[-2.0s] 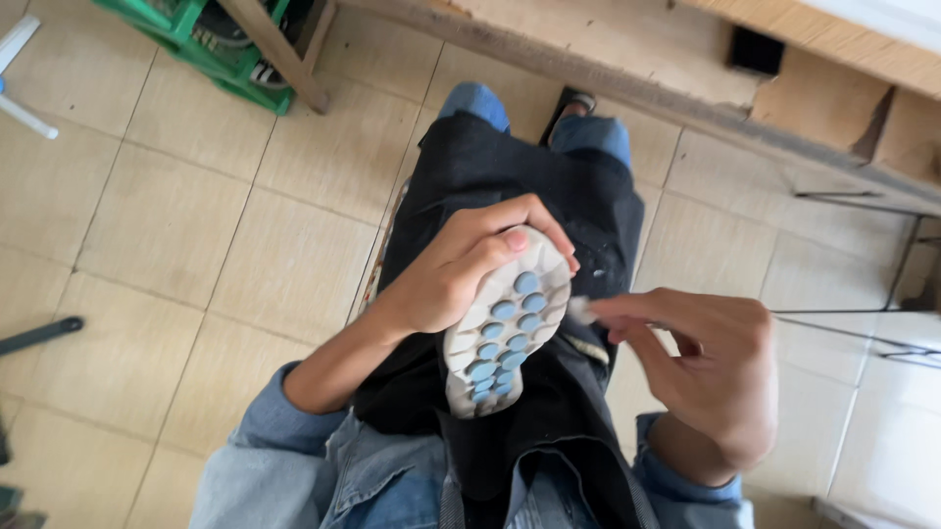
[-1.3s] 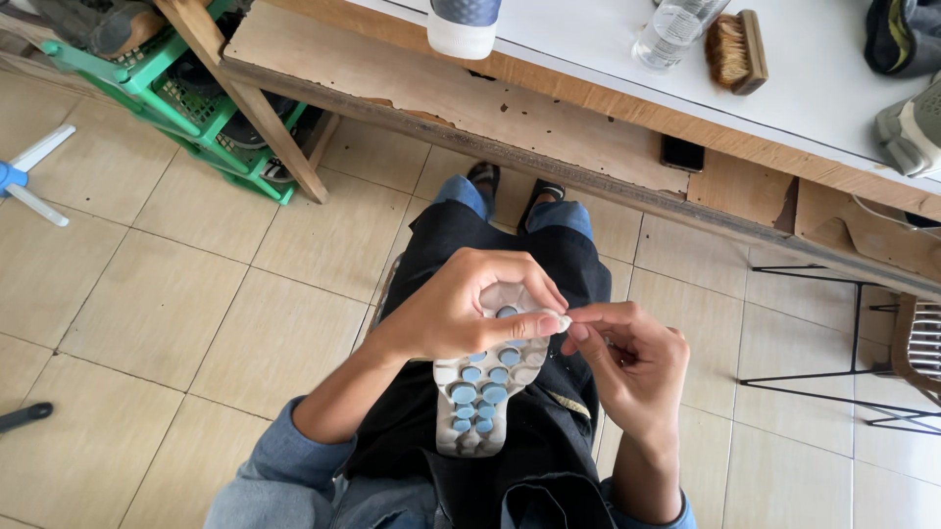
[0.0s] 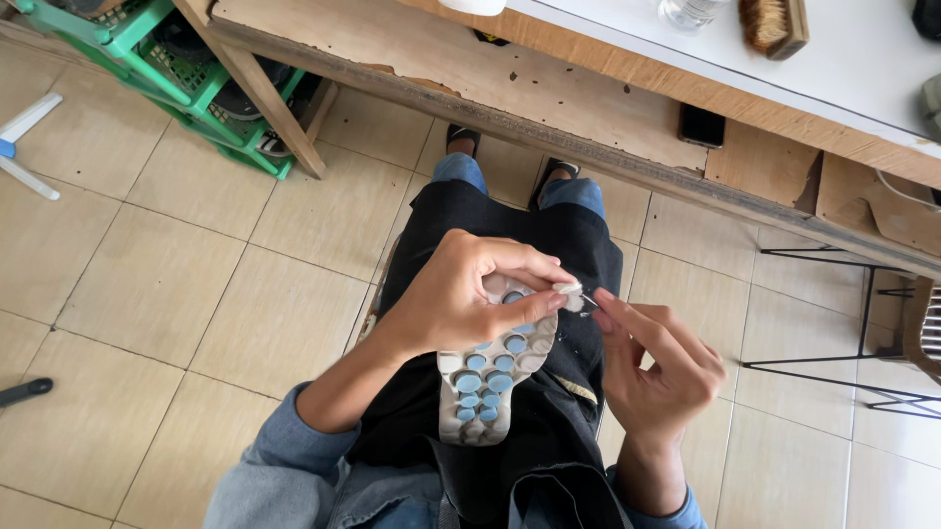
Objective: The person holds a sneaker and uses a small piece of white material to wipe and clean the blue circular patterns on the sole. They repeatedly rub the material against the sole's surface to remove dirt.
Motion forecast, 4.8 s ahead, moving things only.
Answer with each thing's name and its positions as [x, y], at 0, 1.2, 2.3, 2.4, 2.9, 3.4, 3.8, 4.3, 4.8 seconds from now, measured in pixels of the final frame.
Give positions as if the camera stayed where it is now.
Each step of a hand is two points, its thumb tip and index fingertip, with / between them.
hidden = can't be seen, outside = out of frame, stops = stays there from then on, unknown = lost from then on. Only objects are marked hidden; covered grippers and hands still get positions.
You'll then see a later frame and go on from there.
sneaker with white sole and blue dots: [493, 357] [485, 340] [493, 350] [493, 352] [499, 348] [501, 350] [494, 350] [503, 340] [498, 337]
small white cleaning wad: [569, 295] [574, 316] [525, 304] [523, 314] [534, 316] [569, 320] [529, 314] [535, 310] [573, 329]
left hand: [565, 306]/[576, 285] [556, 291]/[579, 282] [535, 249]/[546, 299] [536, 253]/[546, 304] [537, 253]/[548, 303] [545, 266]/[557, 306] [537, 264]/[543, 300] [545, 264]/[551, 300] [534, 262]/[546, 303]
right hand: [593, 306]/[597, 302] [580, 310]/[582, 313] [564, 310]/[534, 315] [553, 313]/[530, 319] [563, 315]/[546, 321] [619, 307]/[568, 319] [574, 308]/[534, 312] [568, 299]/[548, 313] [616, 306]/[577, 323]

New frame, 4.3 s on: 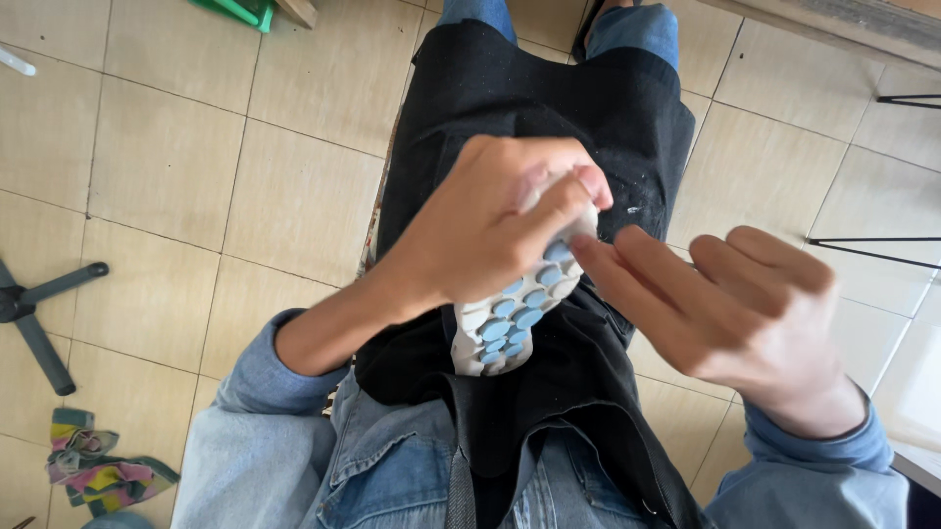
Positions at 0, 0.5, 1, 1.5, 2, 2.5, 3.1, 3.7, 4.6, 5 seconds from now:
sneaker with white sole and blue dots: [520, 291] [512, 294] [523, 309] [526, 283] [524, 285] [531, 313] [525, 315] [524, 288] [523, 303] [504, 314]
small white cleaning wad: [570, 238] [625, 262] [614, 238] [602, 250] [619, 254] [576, 269] [571, 270] [588, 262] [550, 269] [636, 260]
left hand: [591, 180]/[596, 226] [572, 186]/[588, 234] [589, 232]/[602, 265] [583, 193]/[595, 235] [558, 185]/[597, 238] [563, 207]/[594, 245] [546, 208]/[594, 250] [543, 160]/[593, 223] [554, 169]/[590, 226] [593, 234]/[643, 237]
right hand: [622, 223]/[590, 242] [695, 230]/[631, 257] [676, 205]/[629, 226] [615, 229]/[613, 245] [654, 242]/[642, 261] [649, 254]/[598, 268] [611, 250]/[590, 269] [617, 246]/[600, 265] [581, 261]/[564, 272] [651, 252]/[657, 253]

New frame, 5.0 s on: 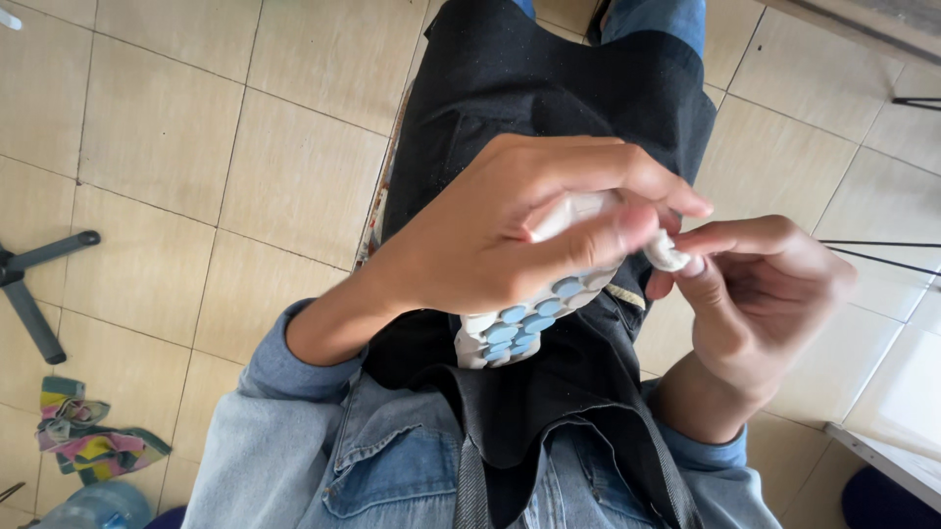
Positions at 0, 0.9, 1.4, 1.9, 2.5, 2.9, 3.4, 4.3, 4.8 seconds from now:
sneaker with white sole and blue dots: [537, 306] [550, 261] [532, 311] [515, 293] [529, 276] [537, 286] [541, 284] [543, 280] [538, 276]
small white cleaning wad: [666, 253] [669, 246] [661, 227] [638, 268] [591, 255] [585, 239] [645, 252] [592, 250] [614, 239]
left hand: [648, 222]/[692, 228] [656, 291]/[683, 230] [650, 237]/[676, 211] [647, 265]/[649, 243] [626, 128]/[647, 228] [644, 143]/[645, 224] [635, 163]/[652, 237] [628, 150]/[638, 229] [615, 150]/[630, 230]
right hand: [683, 244]/[689, 246] [657, 243]/[682, 256] [673, 216]/[686, 233] [605, 247]/[657, 233] [706, 237]/[604, 258] [635, 222]/[598, 234] [698, 240]/[652, 251] [608, 237]/[603, 248] [628, 228]/[617, 242]

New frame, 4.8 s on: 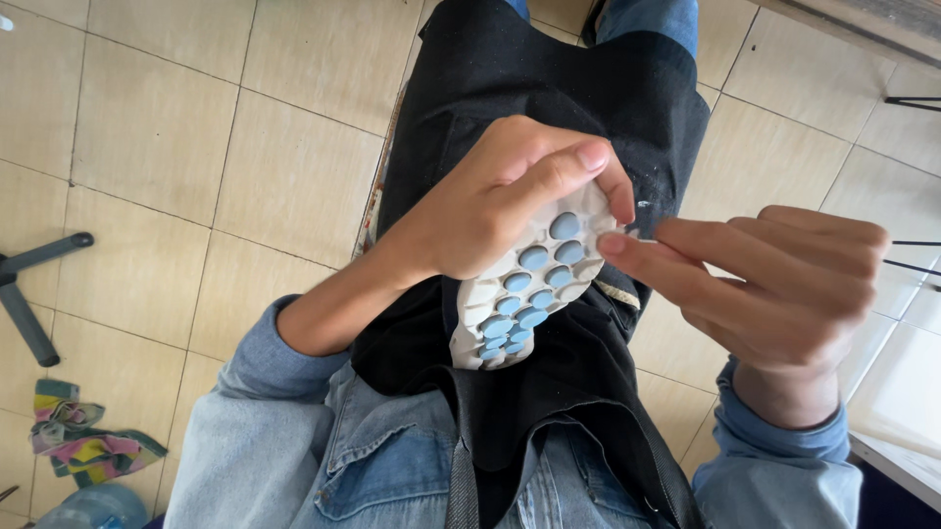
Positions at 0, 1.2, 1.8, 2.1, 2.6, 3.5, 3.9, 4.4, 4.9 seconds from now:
sneaker with white sole and blue dots: [529, 276] [523, 281] [529, 292] [524, 297] [521, 293] [515, 296] [512, 296] [520, 290] [517, 288]
small white cleaning wad: [606, 240] [579, 249] [558, 237] [547, 232] [545, 245] [543, 247] [530, 256] [561, 250] [651, 240]
left hand: [605, 150]/[622, 230] [592, 149]/[619, 229] [598, 151]/[618, 220] [595, 151]/[614, 221] [586, 165]/[621, 234] [575, 159]/[611, 226] [580, 158]/[615, 230] [593, 154]/[625, 231] [575, 161]/[614, 233]
right hand: [620, 229]/[609, 243] [646, 212]/[597, 244] [652, 247]/[556, 247] [631, 248]/[554, 244] [576, 252]/[561, 255] [591, 254]/[552, 262] [565, 250]/[543, 258] [634, 232]/[577, 253] [701, 220]/[666, 259]

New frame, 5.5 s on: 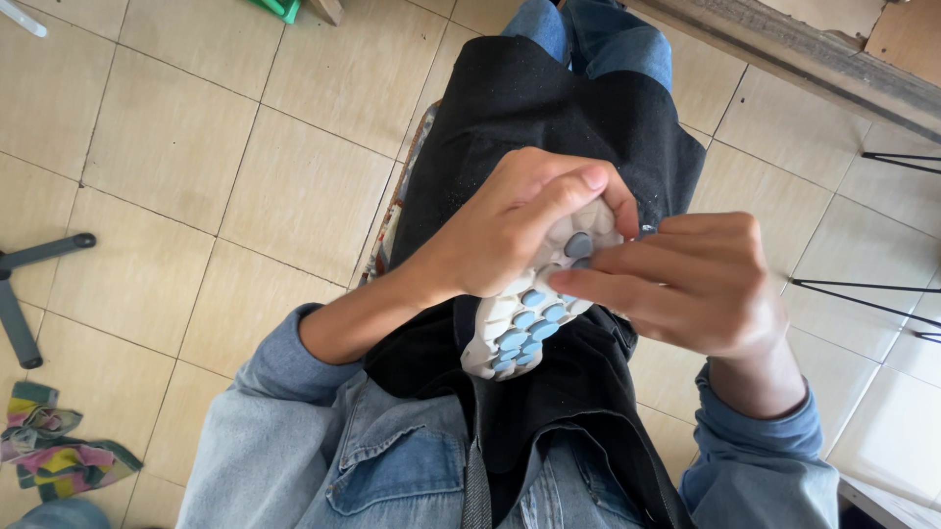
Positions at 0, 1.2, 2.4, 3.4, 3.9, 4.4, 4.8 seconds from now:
sneaker with white sole and blue dots: [535, 291] [538, 292] [551, 302] [543, 286] [548, 290] [563, 291] [551, 289]
small white cleaning wad: [548, 276] [551, 263] [585, 264] [546, 262] [561, 272] [562, 272] [529, 269]
left hand: [605, 175]/[626, 243] [606, 174]/[627, 238] [629, 185]/[641, 256] [585, 172]/[620, 232] [606, 184]/[629, 245] [616, 184]/[636, 241] [559, 194]/[591, 230]
right hand: [579, 268]/[564, 266] [589, 242]/[571, 262] [625, 243]/[591, 262] [571, 265]/[560, 262] [589, 252]/[579, 267] [595, 261]/[581, 274] [588, 293]/[546, 278]

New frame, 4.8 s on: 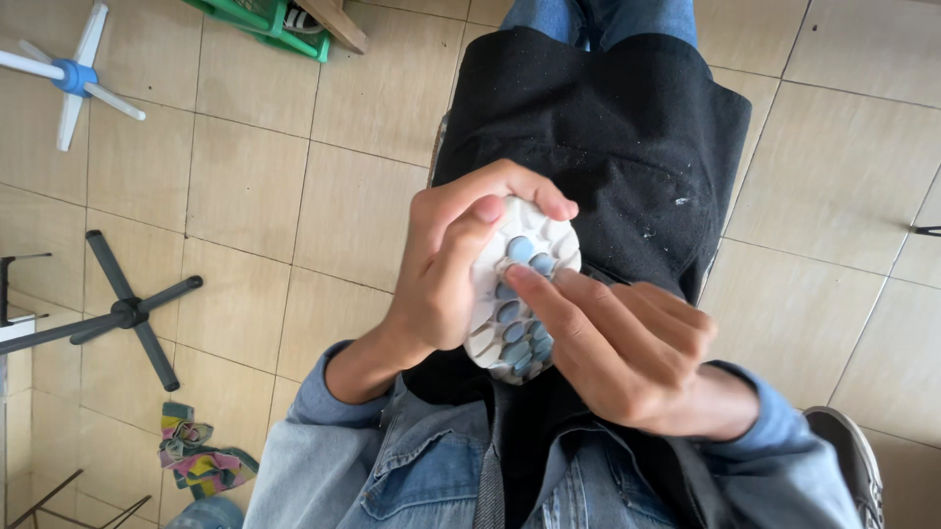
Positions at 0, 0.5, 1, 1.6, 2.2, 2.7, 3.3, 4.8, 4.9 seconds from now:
small white cleaning wad: [506, 270] [504, 308] [541, 306] [636, 281] [524, 299] [542, 279] [520, 274] [551, 259] [592, 249]
left hand: [494, 198]/[561, 223] [486, 230]/[563, 263] [484, 229]/[561, 259] [486, 247]/[561, 241] [511, 237]/[574, 235] [520, 195]/[594, 219] [560, 172]/[617, 230] [551, 154]/[608, 193] [562, 175]/[626, 175]
right hand: [572, 288]/[524, 278] [545, 310]/[525, 309] [599, 286]/[563, 309] [670, 301]/[616, 269] [562, 299]/[540, 300] [593, 281]/[551, 282] [564, 248]/[538, 268] [606, 254]/[564, 258] [643, 246]/[607, 245]

